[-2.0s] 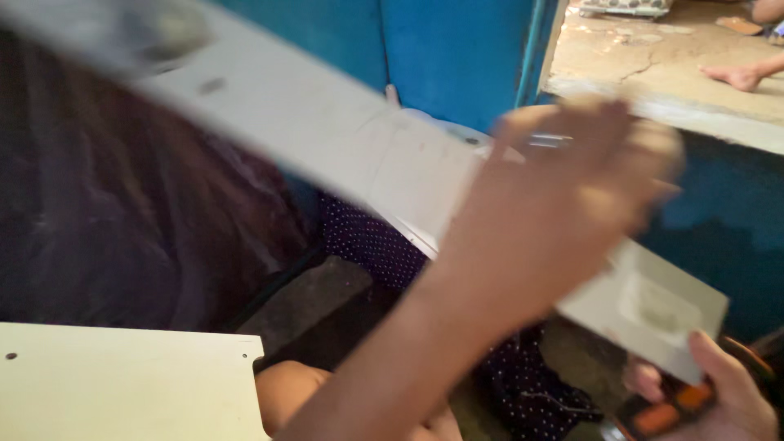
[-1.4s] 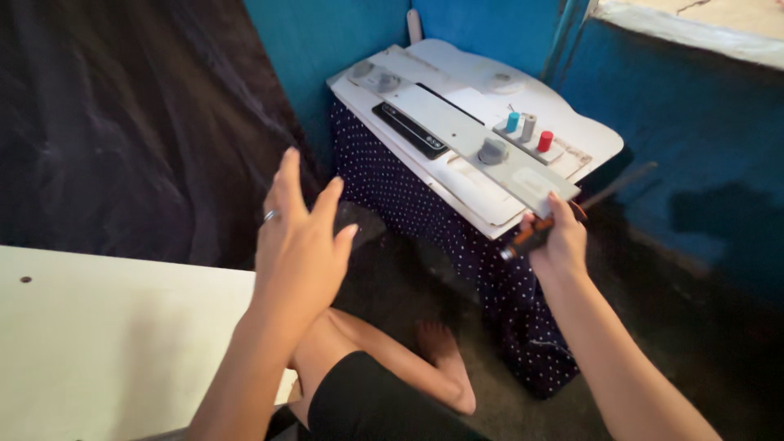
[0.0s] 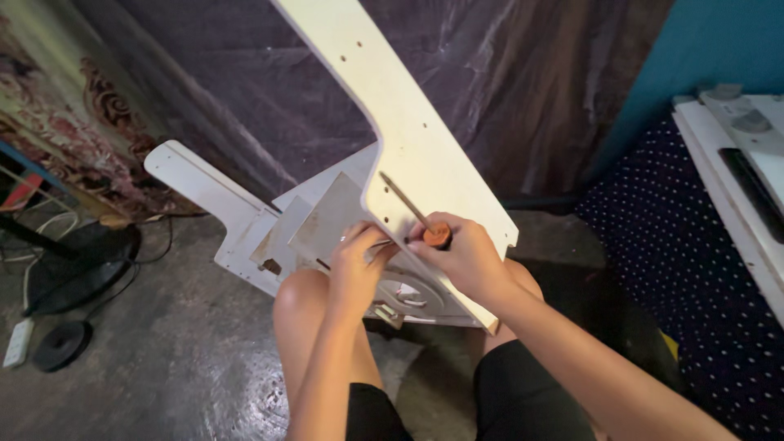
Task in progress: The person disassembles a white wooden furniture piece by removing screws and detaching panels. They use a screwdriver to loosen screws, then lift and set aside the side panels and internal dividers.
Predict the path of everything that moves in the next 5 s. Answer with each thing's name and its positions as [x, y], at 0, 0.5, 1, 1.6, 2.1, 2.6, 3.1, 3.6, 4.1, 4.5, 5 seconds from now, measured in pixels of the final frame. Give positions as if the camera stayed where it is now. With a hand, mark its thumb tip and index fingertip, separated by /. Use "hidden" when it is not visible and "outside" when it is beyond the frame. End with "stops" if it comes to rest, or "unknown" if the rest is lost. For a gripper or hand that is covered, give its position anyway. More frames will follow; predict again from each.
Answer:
white wooden furniture frame: [361, 202] [365, 195] [369, 186] [416, 183] [381, 184] [374, 195] [369, 206] stops
black and orange screwdriver: [431, 228] [436, 229] [448, 216] outside outside [619, 314] [588, 319] stops
left hand: [395, 248]/[392, 235] [400, 242]/[398, 235] [401, 247]/[397, 239] [425, 265]/[388, 248] [363, 280]/[317, 264] [428, 255]/[413, 255] [426, 248]/[420, 242] stops
right hand: [411, 247]/[416, 239] [413, 245]/[420, 238] [427, 230]/[437, 226] outside outside [618, 334]/[615, 317] [590, 331]/[592, 315] [594, 327]/[602, 318] [595, 328]/[606, 324] [592, 328]/[603, 324] [594, 327]/[600, 320]

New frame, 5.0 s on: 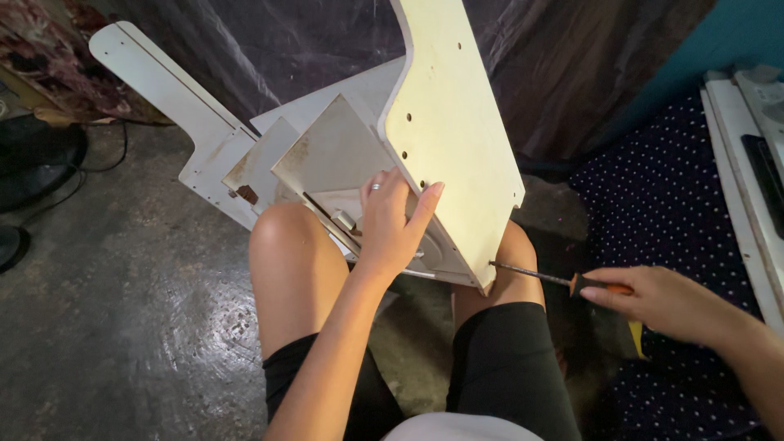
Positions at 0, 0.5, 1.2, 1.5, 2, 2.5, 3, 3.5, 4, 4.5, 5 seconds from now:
black and orange screwdriver: [583, 285] [583, 267] [581, 274] [575, 262] [574, 258] [573, 261] [577, 258] [583, 260] [587, 254] [580, 251] [585, 266]
right hand: [584, 294]/[588, 289] [581, 275]/[592, 276] [606, 287]/[604, 282] [606, 288]/[592, 248] [607, 283]/[591, 237] [594, 281]/[614, 254] [621, 259]/[612, 226] [642, 231]/[654, 214] [635, 240]/[633, 181] [629, 237]/[645, 186] [650, 247]/[652, 223]

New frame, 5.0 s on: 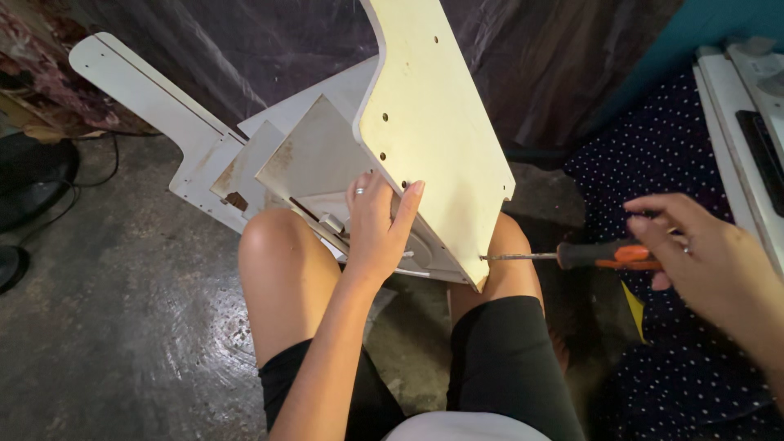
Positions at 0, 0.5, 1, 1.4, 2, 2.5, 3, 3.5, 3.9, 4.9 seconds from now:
black and orange screwdriver: [576, 255] [576, 252] [575, 246] [573, 247] [579, 251] [585, 256] [583, 257] [587, 272] [592, 274] [501, 251]
right hand: [640, 233]/[642, 208] [637, 233]/[643, 210] [644, 239]/[640, 207] [640, 235]/[628, 219] [642, 239]/[640, 226] [622, 270]/[635, 246] [603, 277]/[619, 246] [589, 293]/[607, 260] [593, 295]/[609, 267] [488, 262]/[497, 256]

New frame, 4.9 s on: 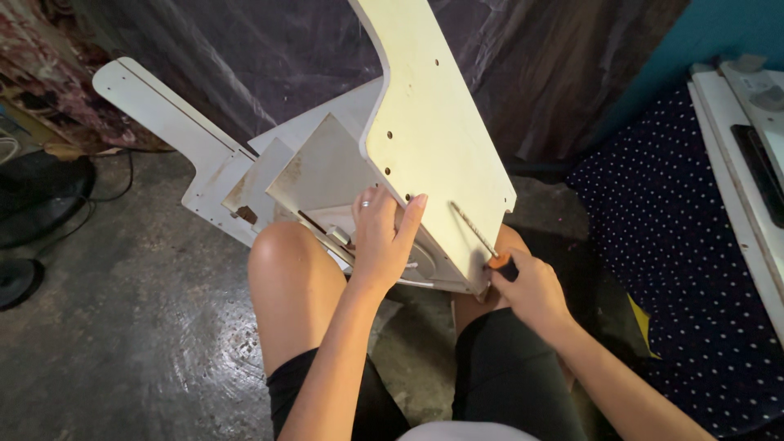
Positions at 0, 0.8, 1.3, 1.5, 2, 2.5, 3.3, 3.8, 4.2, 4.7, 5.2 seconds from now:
white wooden furniture frame: [361, 151] [360, 151] [359, 149] [359, 151] [360, 150] [358, 150] [361, 150] [357, 150] [357, 153] [358, 145] [393, 145]
black and orange screwdriver: [501, 262] [505, 261] [589, 295] [585, 300] [585, 282] [582, 264] [572, 254] [654, 283] hidden hidden hidden
small dark screw: [486, 267] [484, 270] [486, 266] [485, 267] [486, 266] [486, 265] [486, 271] [485, 269] [485, 273] [582, 255] hidden
left hand: [422, 201]/[417, 194] [422, 202]/[415, 194] [421, 202]/[415, 194] [422, 201]/[417, 194] [422, 201]/[415, 194] [422, 200]/[415, 195] [420, 202]/[416, 195] [419, 202]/[413, 194] [419, 203]/[414, 199] [418, 204]/[400, 207] [381, 208]/[375, 201]
right hand: [488, 272]/[497, 267] [488, 273]/[507, 270] [596, 315]/[595, 293] [594, 317]/[593, 297] [607, 289]/[606, 283] [626, 223]/[649, 251] [626, 235]/[622, 203] [706, 204]/[692, 192] [487, 277]/[494, 279] [584, 260]/[594, 257] outside

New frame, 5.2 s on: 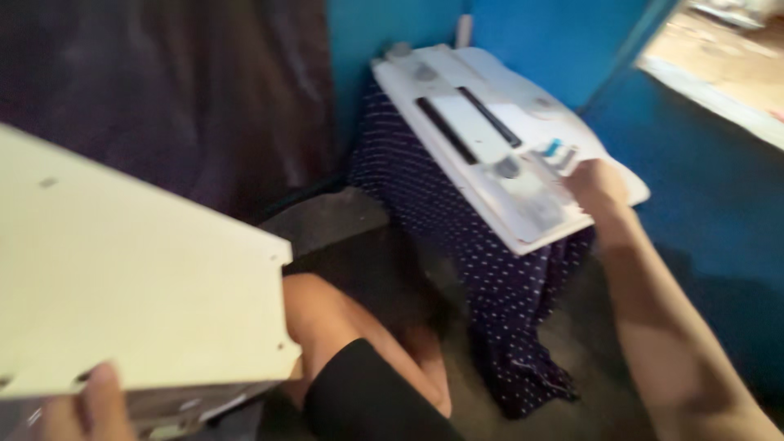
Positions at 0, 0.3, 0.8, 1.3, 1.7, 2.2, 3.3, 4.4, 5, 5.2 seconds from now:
white wooden furniture frame: [86, 288] [112, 305] outside outside outside outside outside stops
black and orange screwdriver: hidden hidden [381, 263] [340, 221] [339, 226] [328, 226] [348, 227] [330, 224] [327, 225] [323, 220]
left hand: [112, 366]/[109, 358] [118, 363]/[97, 353] outside [66, 314]/outside [102, 314]/outside [104, 323]/outside [102, 321]/[1, 274] [101, 324]/outside [98, 326]/outside [95, 323]/outside
right hand: [567, 180]/[573, 187] [561, 180]/[568, 177] [379, 198]/[378, 190] [377, 173]/[382, 175] [378, 182]/[382, 184] [346, 187]/[377, 194] [377, 189]/[385, 208] [358, 193]/[367, 199] [352, 182]/[358, 186] [346, 193]/[346, 179]

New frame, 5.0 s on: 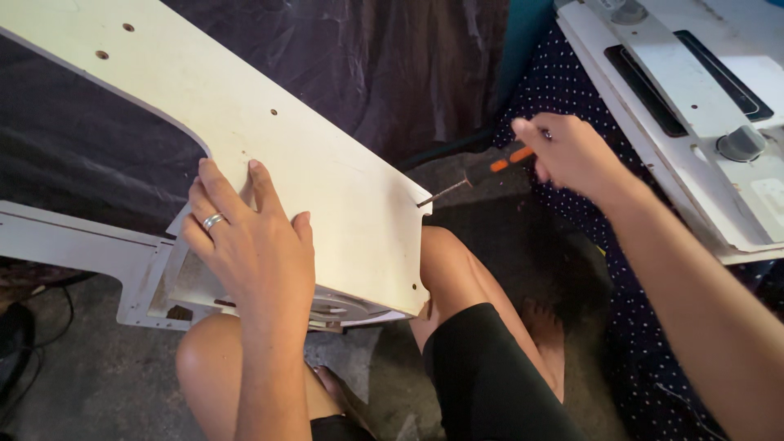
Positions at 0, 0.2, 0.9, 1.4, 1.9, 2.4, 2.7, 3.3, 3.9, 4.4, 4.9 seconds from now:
black and orange screwdriver: [480, 173] [480, 166] [482, 170] [482, 177] [484, 175] [490, 185] [491, 190] [484, 184] [479, 178] [484, 172] [490, 181]
left hand: [302, 217]/[252, 165] [301, 214]/[254, 165] [275, 203]/[254, 167] [269, 202]/[250, 166] [272, 201]/[253, 166] stops
right hand: [520, 130]/[522, 136] [512, 141]/[512, 127] [512, 133]/[514, 130] [516, 145]/[516, 140] [509, 156]/[517, 137] [514, 177]/[522, 166] [508, 173]/[530, 171] [508, 179]/[519, 167] [509, 150]/[519, 130] [510, 152]/[513, 117] [521, 154]/[528, 149]

